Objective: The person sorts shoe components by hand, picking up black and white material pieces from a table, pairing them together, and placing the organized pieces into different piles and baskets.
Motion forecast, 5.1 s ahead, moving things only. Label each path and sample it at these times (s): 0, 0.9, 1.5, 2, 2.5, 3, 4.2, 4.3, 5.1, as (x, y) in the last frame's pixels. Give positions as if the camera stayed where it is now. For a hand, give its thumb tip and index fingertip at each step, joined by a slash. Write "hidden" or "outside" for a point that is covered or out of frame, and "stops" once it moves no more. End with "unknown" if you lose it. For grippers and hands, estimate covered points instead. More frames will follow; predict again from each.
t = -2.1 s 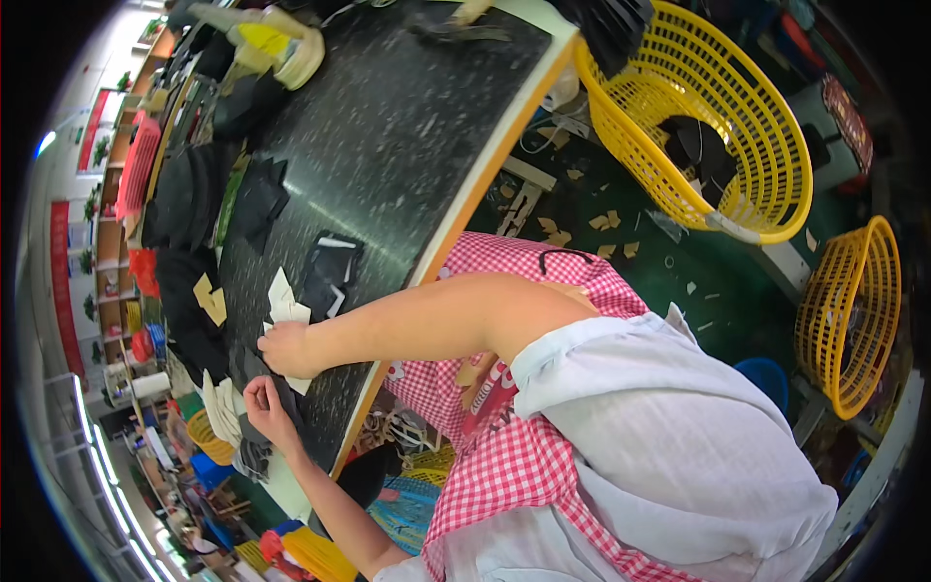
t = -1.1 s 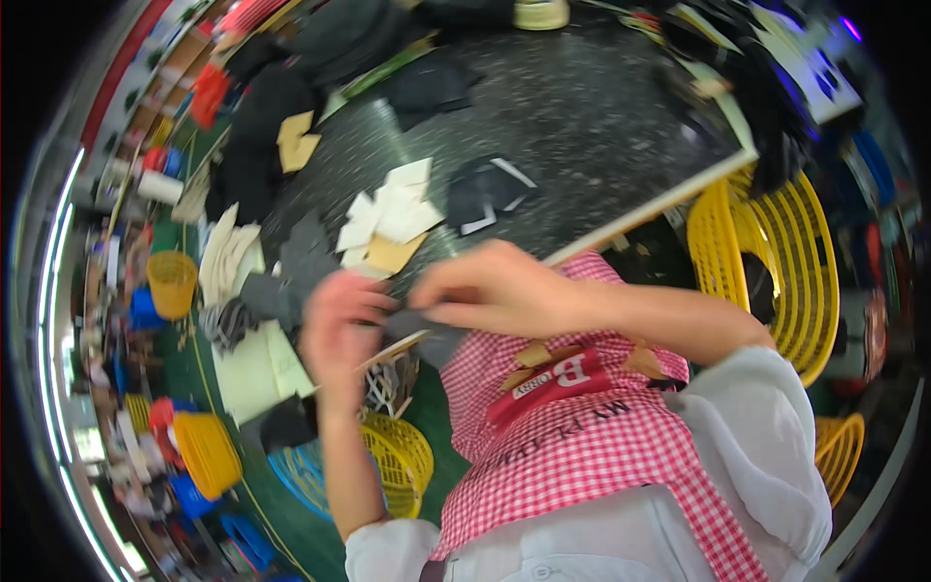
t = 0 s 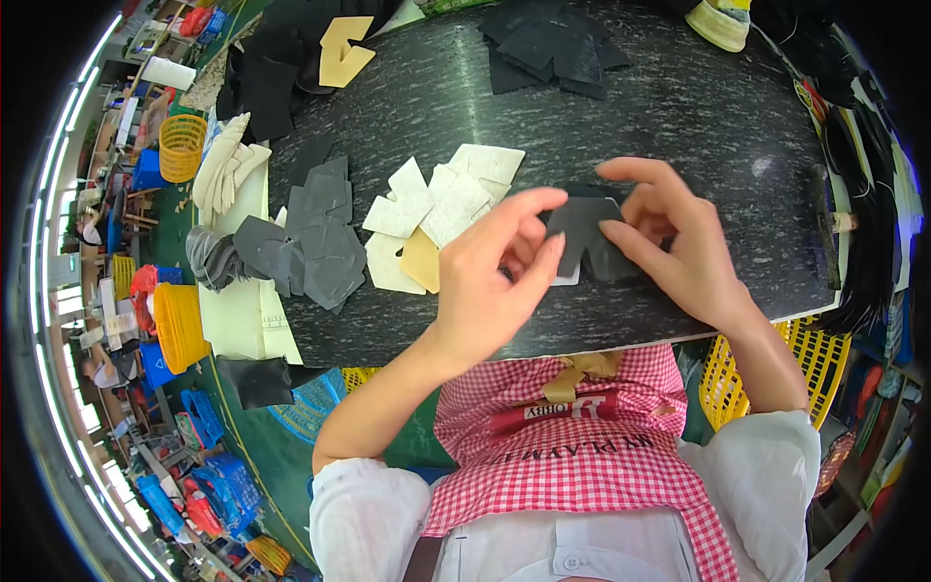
stack of black and white shoe pieces: (589, 233) (589, 233) (589, 233) (589, 233) (589, 233) (589, 233) (773, 140) (748, 119) (761, 133)
white notched adhesive piece: (399, 202) (376, 184) (573, 254) (563, 333) (461, 294) (568, 354) (771, 131) (749, 118) (764, 125)
left hand: (555, 247)/(555, 196) (347, 210)/(347, 187) (482, 319)/(492, 241) (483, 340)/(459, 247) (346, 246)/(358, 221) (507, 363)/(492, 290) (564, 269)/(572, 234) (567, 238)/(573, 199) (474, 97)/(465, 81)
right hand: (610, 236)/(605, 174) (461, 279)/(454, 239) (512, 304)/(513, 295) (551, 360)/(568, 348) (527, 340)/(545, 323) (576, 416)/(576, 367) (752, 124)/(756, 92) (717, 104)/(720, 76) (642, 261)/(632, 223)

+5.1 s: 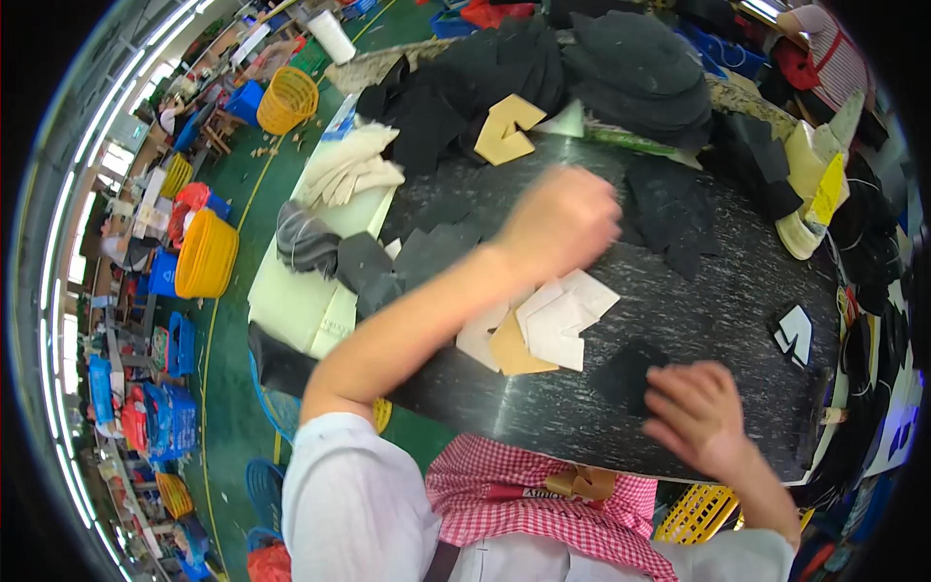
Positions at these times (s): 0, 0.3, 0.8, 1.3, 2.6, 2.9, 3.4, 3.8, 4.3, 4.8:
black fabric piece: (630, 374) (622, 380) (646, 348) stops
grey notched piece: hidden (435, 287) (435, 306) (600, 345) (626, 381) (638, 376) stops
white notched piece with tan backing: (505, 128) (505, 128) (505, 128) (505, 128) (510, 121) (539, 215) (610, 352) (638, 409) (608, 380) (625, 410)
left hand: (601, 233)/(601, 218) (420, 258)/(422, 224) (434, 330)/(424, 252) (574, 367)/(587, 287) (505, 156)/(498, 146) (521, 195)/(537, 174) (611, 357)/(627, 331) (644, 437)/(657, 397) (577, 377)/(583, 349) (594, 421)/(609, 385)
right hand: (668, 411)/(674, 382) (620, 370)/(614, 354) (455, 316)/(452, 294) (607, 358)/(602, 306) (629, 415)/(627, 395) (663, 384)/(661, 359) (644, 349)/(646, 362) (667, 391)/(666, 396) (607, 441)/(622, 455) (607, 431)/(606, 419)

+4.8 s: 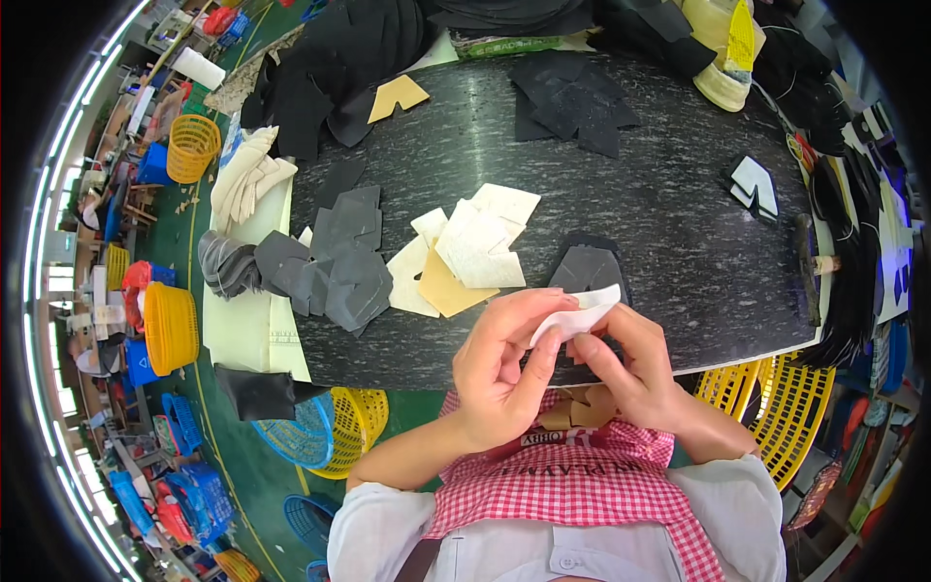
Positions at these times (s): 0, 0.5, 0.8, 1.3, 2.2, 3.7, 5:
white notched piece with tan backing: (577, 313) (539, 294) (500, 297) (604, 354) (619, 282) stops
black fabric piece: hidden hidden hidden (601, 130) (614, 133) (590, 242) (590, 242)
grey notched piece: hidden hidden hidden hidden hidden (370, 214) (578, 280)
white notched adhesive piece: hidden hidden hidden (487, 253) (487, 253) (487, 253) (482, 226)
left hand: (552, 338)/(552, 292) (496, 303)/(484, 256) (477, 313)/(431, 261) (576, 408)/(576, 337) (556, 197)/(562, 140) (362, 307)/(345, 276) (484, 285)/(482, 254)
right hand: (576, 345)/(569, 332) (572, 354)/(564, 372) (587, 422)/(611, 425) (599, 433)/(597, 365) (613, 158)/(609, 124) (422, 233)/(425, 217) (516, 224)/(486, 205)

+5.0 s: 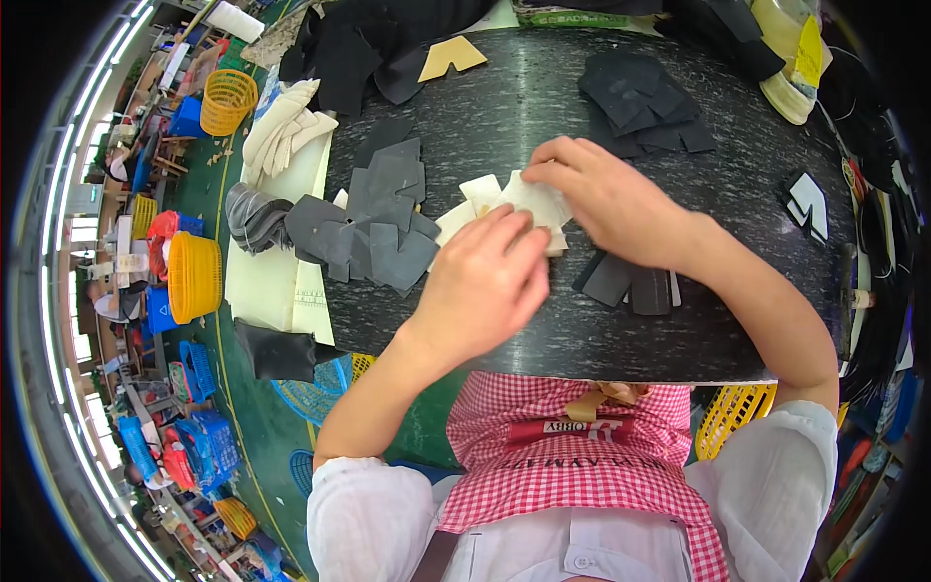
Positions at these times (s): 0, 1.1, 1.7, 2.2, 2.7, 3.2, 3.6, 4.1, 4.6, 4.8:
white notched adhesive piece: (532, 204) (606, 375) (615, 356) (601, 311) (612, 304) (593, 322) (589, 331) (632, 347) (650, 328) (636, 312)
left hand: (526, 266)/(528, 233) (595, 401)/(631, 360) (592, 380)/(602, 341) (569, 333)/(580, 304) (567, 332)/(580, 308) (540, 323)/(543, 304) (545, 377)/(550, 378) (599, 394)/(608, 350) (610, 358)/(630, 333) (596, 336)/(613, 313)
right hand: (566, 205)/(537, 182) (616, 388)/(611, 393) (591, 369)/(622, 378) (605, 334)/(590, 338) (592, 333)/(597, 324) (576, 409)/(573, 372) (632, 346)/(598, 363) (607, 371)/(616, 373) (631, 351)/(630, 353) (620, 344)/(620, 343)

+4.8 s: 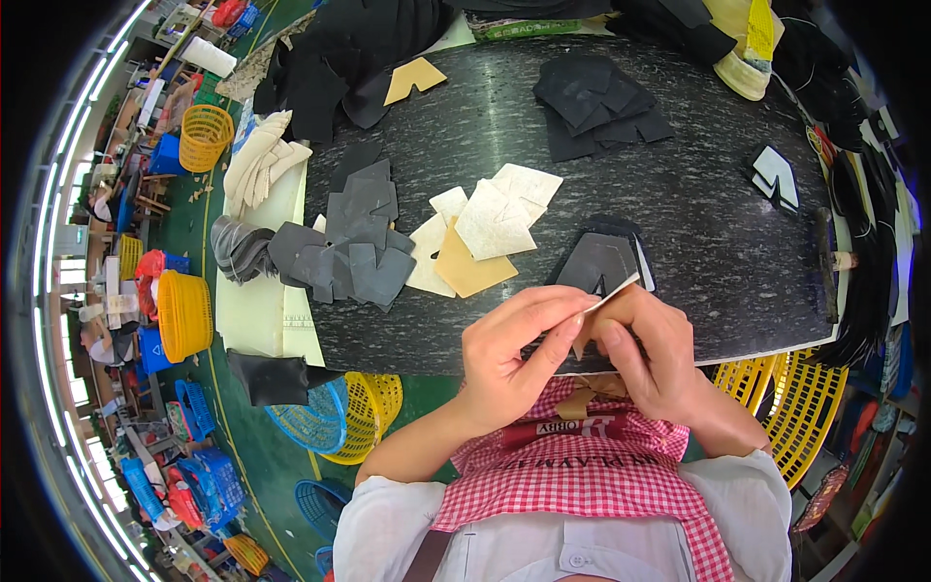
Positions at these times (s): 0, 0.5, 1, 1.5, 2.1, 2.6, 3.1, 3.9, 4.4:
black fabric piece: (611, 226) (611, 226) (611, 226) (611, 226) (611, 226) (611, 226) (611, 226) (611, 226) (617, 254)
white notched adhesive piece: (608, 297) (613, 280) (589, 269) (614, 285) (618, 307) (575, 301) (605, 339) (605, 267) (600, 278)
left hand: (574, 326)/(587, 301) (571, 319)/(583, 297) (545, 293)/(550, 267) (581, 350)/(599, 324) (575, 338)/(584, 304) (539, 301)/(539, 261) (554, 354)/(566, 340) (572, 286)/(569, 204) (567, 279)/(560, 245)
right hand: (598, 330)/(598, 330) (591, 317)/(603, 320) (589, 413)/(607, 402) (620, 330)/(606, 341) (610, 339)/(605, 341) (604, 433)/(620, 418) (599, 413)/(596, 399) (615, 277)/(620, 223) (634, 275)/(650, 232)

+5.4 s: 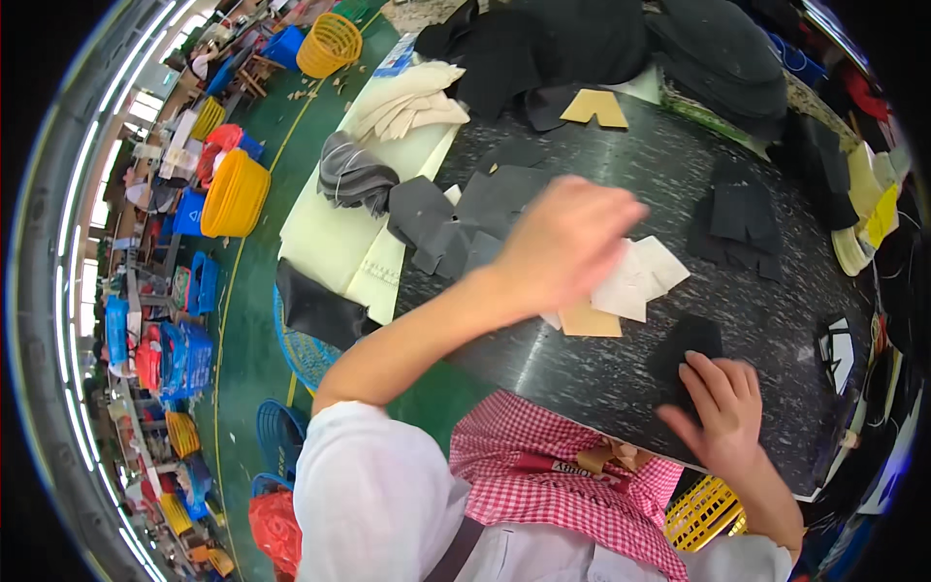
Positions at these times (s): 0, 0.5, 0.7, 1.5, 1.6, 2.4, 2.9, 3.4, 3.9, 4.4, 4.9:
black fabric piece: (687, 354) (704, 324) stops
grey notched piece: hidden (509, 245) (648, 307) (687, 353) (678, 351) (710, 349) (710, 349) (710, 349) (710, 349) hidden hidden
white notched adhesive piece: (626, 284) (626, 284) (626, 284) (626, 284) (629, 271) (608, 319) (691, 389) (667, 340) (671, 393) (700, 364) (692, 353)
left hand: (630, 261)/(650, 224) (442, 264)/(471, 224) (558, 331)/(562, 244) (647, 358)/(656, 346) (625, 331)/(629, 317) (605, 320)/(605, 309) (671, 417)/(695, 374) (627, 329)/(633, 301) (635, 429)/(662, 408) (662, 380)/(692, 317) (651, 352)/(681, 327)
right hand: (718, 375)/(731, 351) (572, 245)/(561, 232) (684, 305)/(668, 294) (682, 396)/(701, 346) (654, 423)/(681, 349) (648, 355)/(635, 364) (666, 399)/(672, 413) (628, 441)/(640, 422) (632, 472)/(642, 433) (700, 383)/(715, 401) (713, 356)/(731, 365)

